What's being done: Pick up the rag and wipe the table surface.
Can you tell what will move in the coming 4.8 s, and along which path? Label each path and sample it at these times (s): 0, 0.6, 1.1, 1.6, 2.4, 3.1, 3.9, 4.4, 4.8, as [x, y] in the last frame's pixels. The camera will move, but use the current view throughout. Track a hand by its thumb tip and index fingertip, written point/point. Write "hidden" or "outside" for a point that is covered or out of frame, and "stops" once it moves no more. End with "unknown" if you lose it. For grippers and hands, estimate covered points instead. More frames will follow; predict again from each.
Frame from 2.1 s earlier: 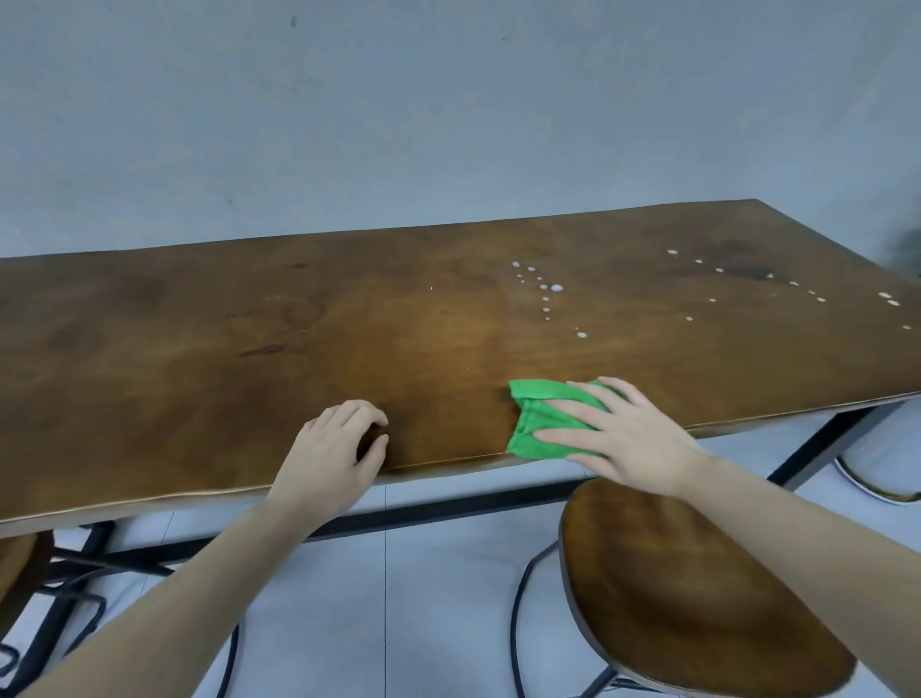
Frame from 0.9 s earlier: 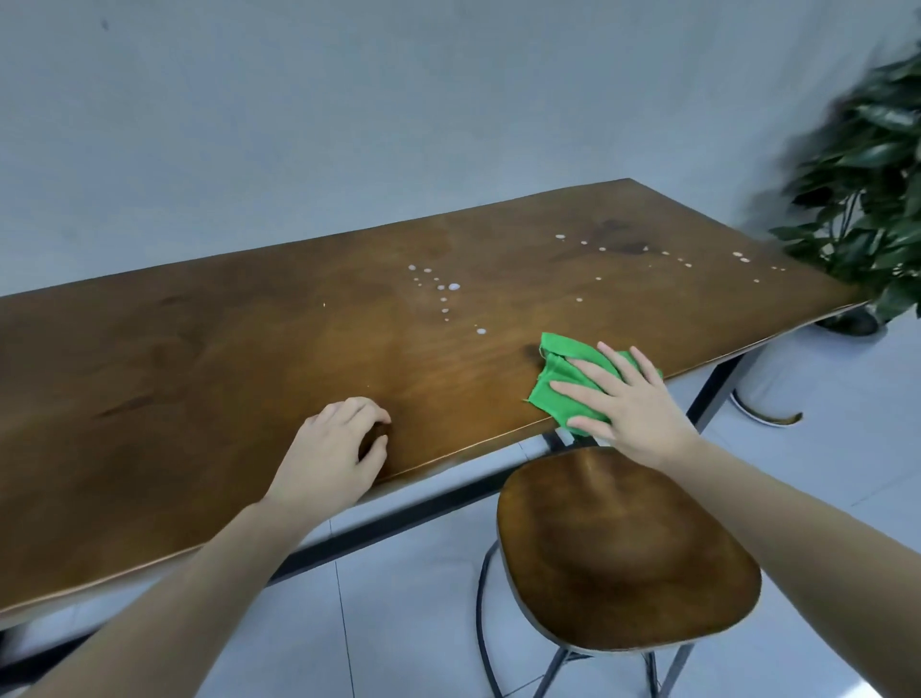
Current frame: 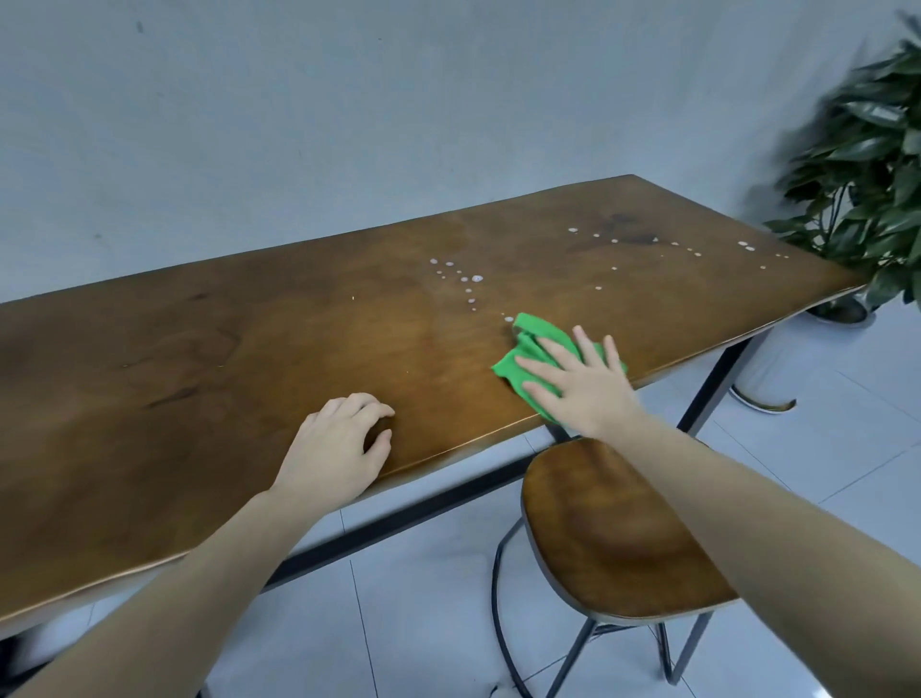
green cleaning rag: [547, 366] [427, 339] [503, 292] [426, 292] [484, 256] [390, 300] [374, 295] [403, 343] [398, 295]
left hand: [386, 429]/[392, 413] [364, 376]/[363, 362] [384, 352]/[386, 344] [361, 345]/[359, 329] [350, 345]/[347, 329] [336, 329]/[335, 320] [329, 329]/[322, 321] [334, 329]/[335, 328] [333, 330]/[337, 329]
right hand: [526, 380]/[517, 353] [401, 366]/[392, 342] [489, 307]/[480, 289] [409, 314]/[396, 296] [460, 269]/[457, 257] [363, 309]/[338, 305] [354, 308]/[336, 305] [411, 367]/[384, 344] unknown

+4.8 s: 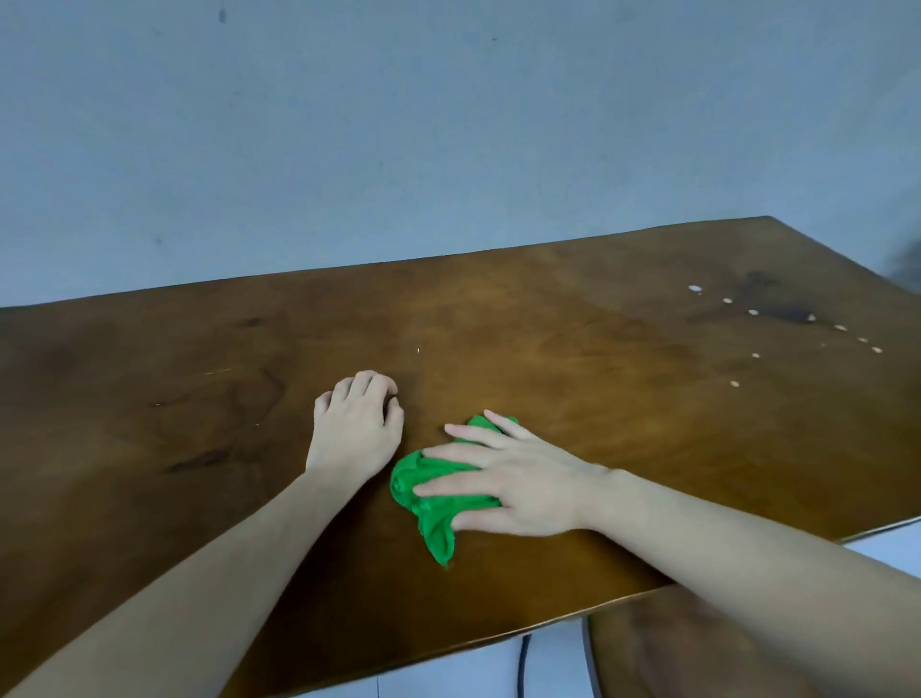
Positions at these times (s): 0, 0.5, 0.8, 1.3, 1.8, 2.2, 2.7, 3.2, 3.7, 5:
green cleaning rag: [473, 357] [470, 292] [495, 267] [462, 406] [762, 377] [547, 478] [847, 411] [638, 559] [765, 557] outside
left hand: [391, 399]/[395, 394] [404, 392]/[404, 375] [401, 380]/[400, 365] [419, 408]/[419, 400] [536, 492]/[536, 454] [496, 515]/[495, 484] [653, 491]/[641, 457] [558, 496]/[570, 481] [613, 521]/[617, 500] [722, 484]/[724, 465]

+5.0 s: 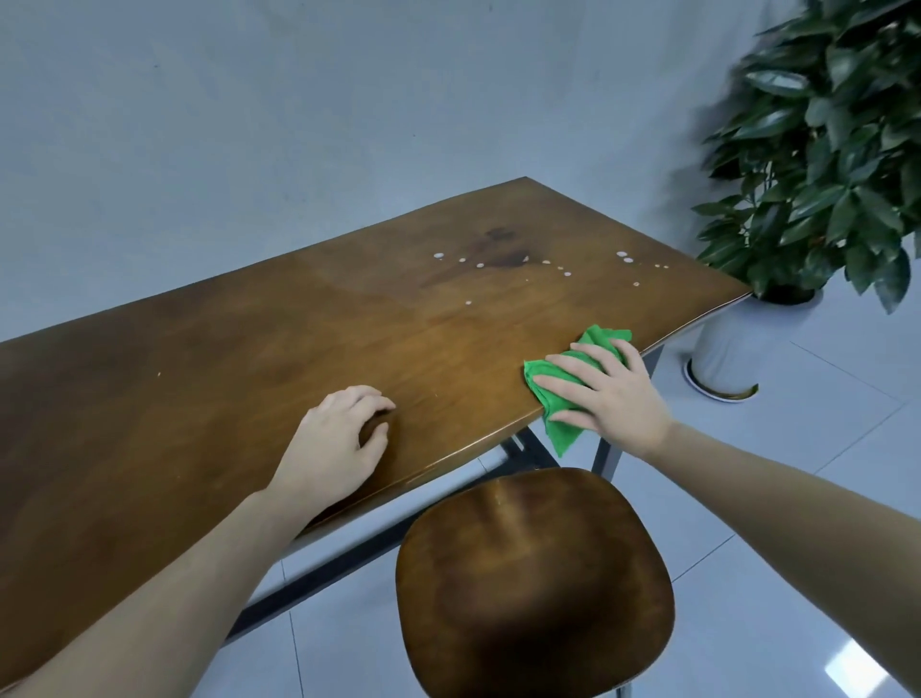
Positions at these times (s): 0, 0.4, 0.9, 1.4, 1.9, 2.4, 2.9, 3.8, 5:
green cleaning rag: [576, 381] [415, 458] [533, 398] [550, 316] [422, 358] [482, 272] [387, 323] [348, 302] [310, 260]
left hand: [385, 423]/[395, 406] [357, 429]/[370, 412] [396, 394]/[408, 379] [380, 376]/[385, 362] [342, 369]/[346, 355] [334, 351]/[336, 332] [329, 350]/[331, 337] [310, 322]/[306, 313] [283, 314]/[279, 307]
right hand: [549, 405]/[541, 368] [395, 500]/[381, 455] [527, 432]/[503, 390] [515, 297]/[523, 278] [402, 352]/[384, 337] [457, 266]/[459, 252] [370, 323]/[351, 310] [330, 301]/[314, 290] [281, 264]/[277, 256]

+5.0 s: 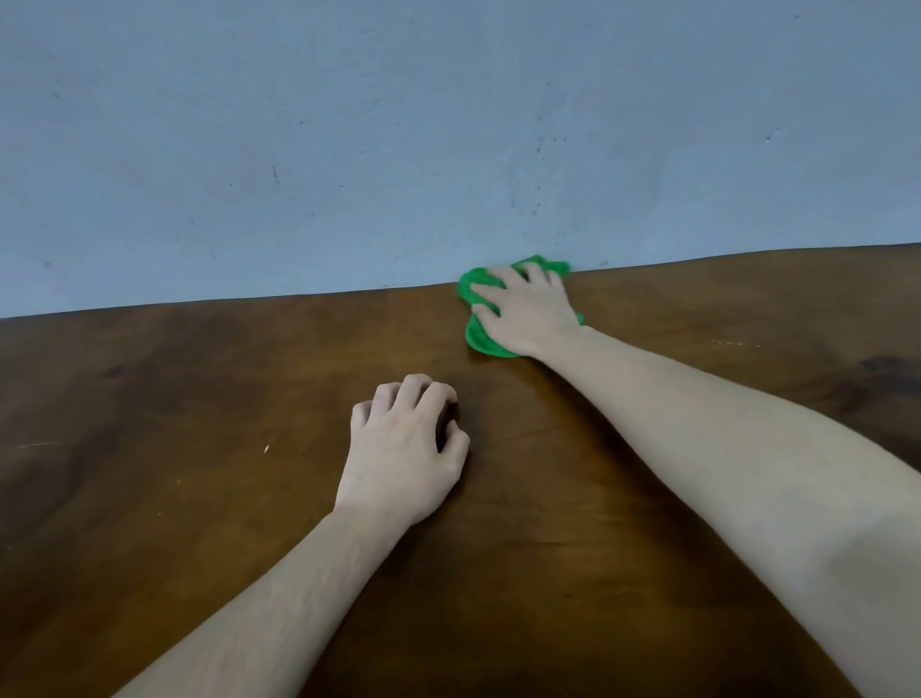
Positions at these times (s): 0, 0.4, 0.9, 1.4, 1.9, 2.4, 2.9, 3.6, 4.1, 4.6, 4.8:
green cleaning rag: [515, 305] [525, 304] [726, 305] [504, 423] [895, 433] outside outside outside outside outside outside
left hand: [458, 416]/[455, 393] [455, 417]/[456, 395] [456, 419]/[457, 398] [483, 490]/[481, 478] [695, 556]/[686, 516] [859, 678]/[844, 588] outside/[898, 697] outside outside outside outside
right hand: [476, 304]/[473, 284] [509, 300]/[497, 280] [686, 304]/[703, 280] [478, 444]/[458, 400] [855, 435]/[835, 385] outside outside outside outside outside outside

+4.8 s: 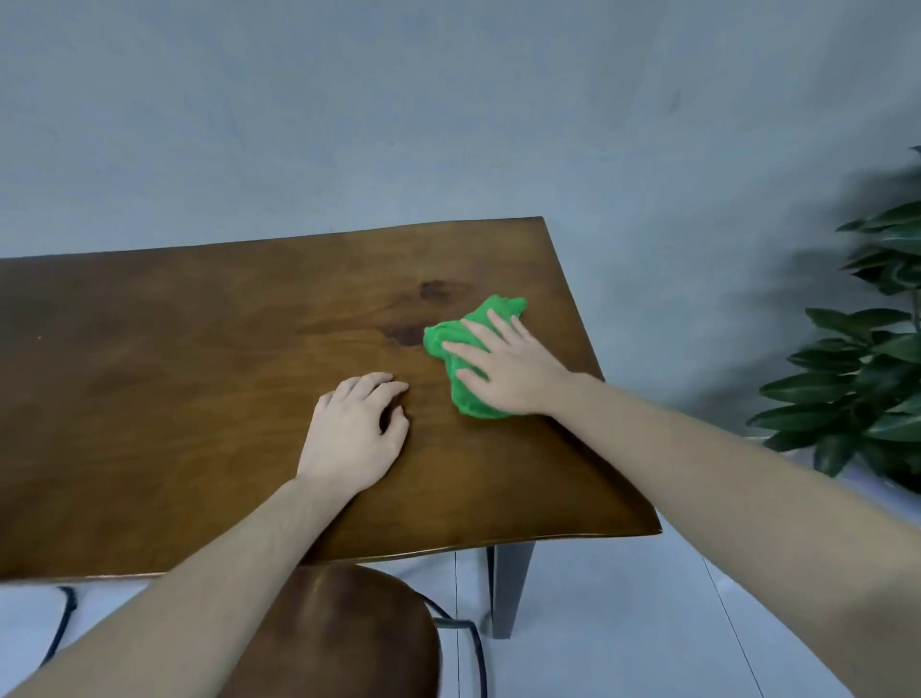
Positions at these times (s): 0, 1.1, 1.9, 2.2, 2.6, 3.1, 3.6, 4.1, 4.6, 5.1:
green cleaning rag: [478, 355] [449, 375] [490, 280] [477, 279] [441, 241] [472, 235] [528, 262] [525, 234] [402, 266] [437, 241]
left hand: [398, 406]/[405, 385] [371, 385]/[376, 365] [409, 321]/[411, 307] [410, 301]/[411, 293] [406, 294]/[413, 287] [403, 298]/[411, 289] [405, 296]/[412, 288] [406, 296]/[412, 288] [401, 295]/[398, 301] [406, 297]/[404, 297]
right hand: [459, 370]/[447, 341] [402, 412]/[388, 365] [461, 284]/[447, 261] [459, 292]/[437, 276] [419, 246]/[406, 233] [463, 237]/[451, 227] [518, 265]/[515, 245] [499, 233]/[503, 218] [387, 279]/[372, 264] [413, 249]/[400, 240]

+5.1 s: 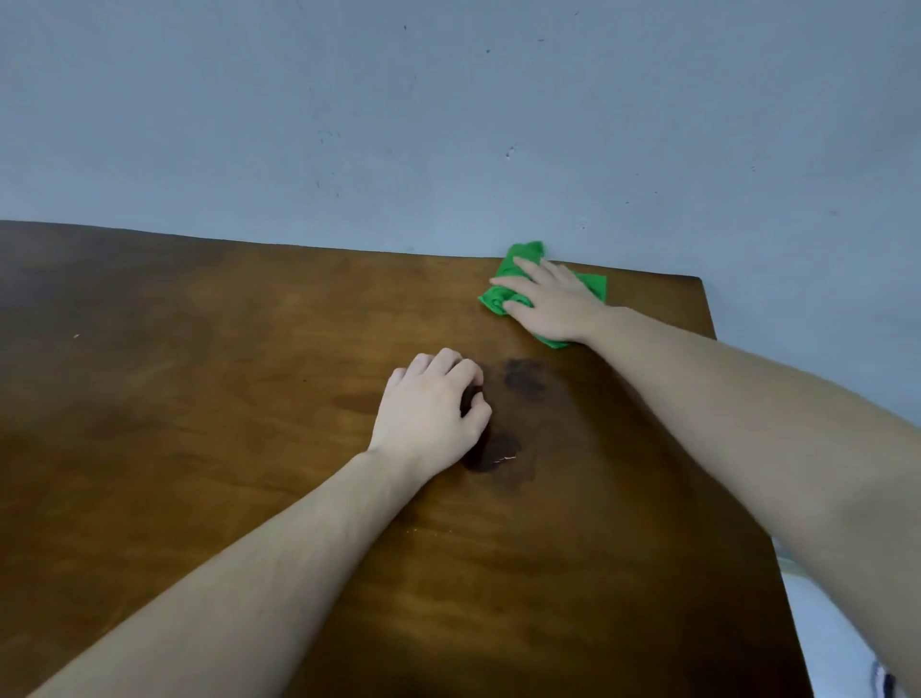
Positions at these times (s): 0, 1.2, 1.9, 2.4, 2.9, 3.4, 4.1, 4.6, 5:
green cleaning rag: [540, 294] [694, 310] outside outside outside outside outside outside outside
left hand: [483, 388]/[481, 381] [663, 409]/[664, 376] outside/[707, 642] outside outside outside outside outside outside
right hand: [505, 301]/[491, 282] [691, 296]/[715, 278] [800, 694]/[825, 607] outside outside outside outside outside outside

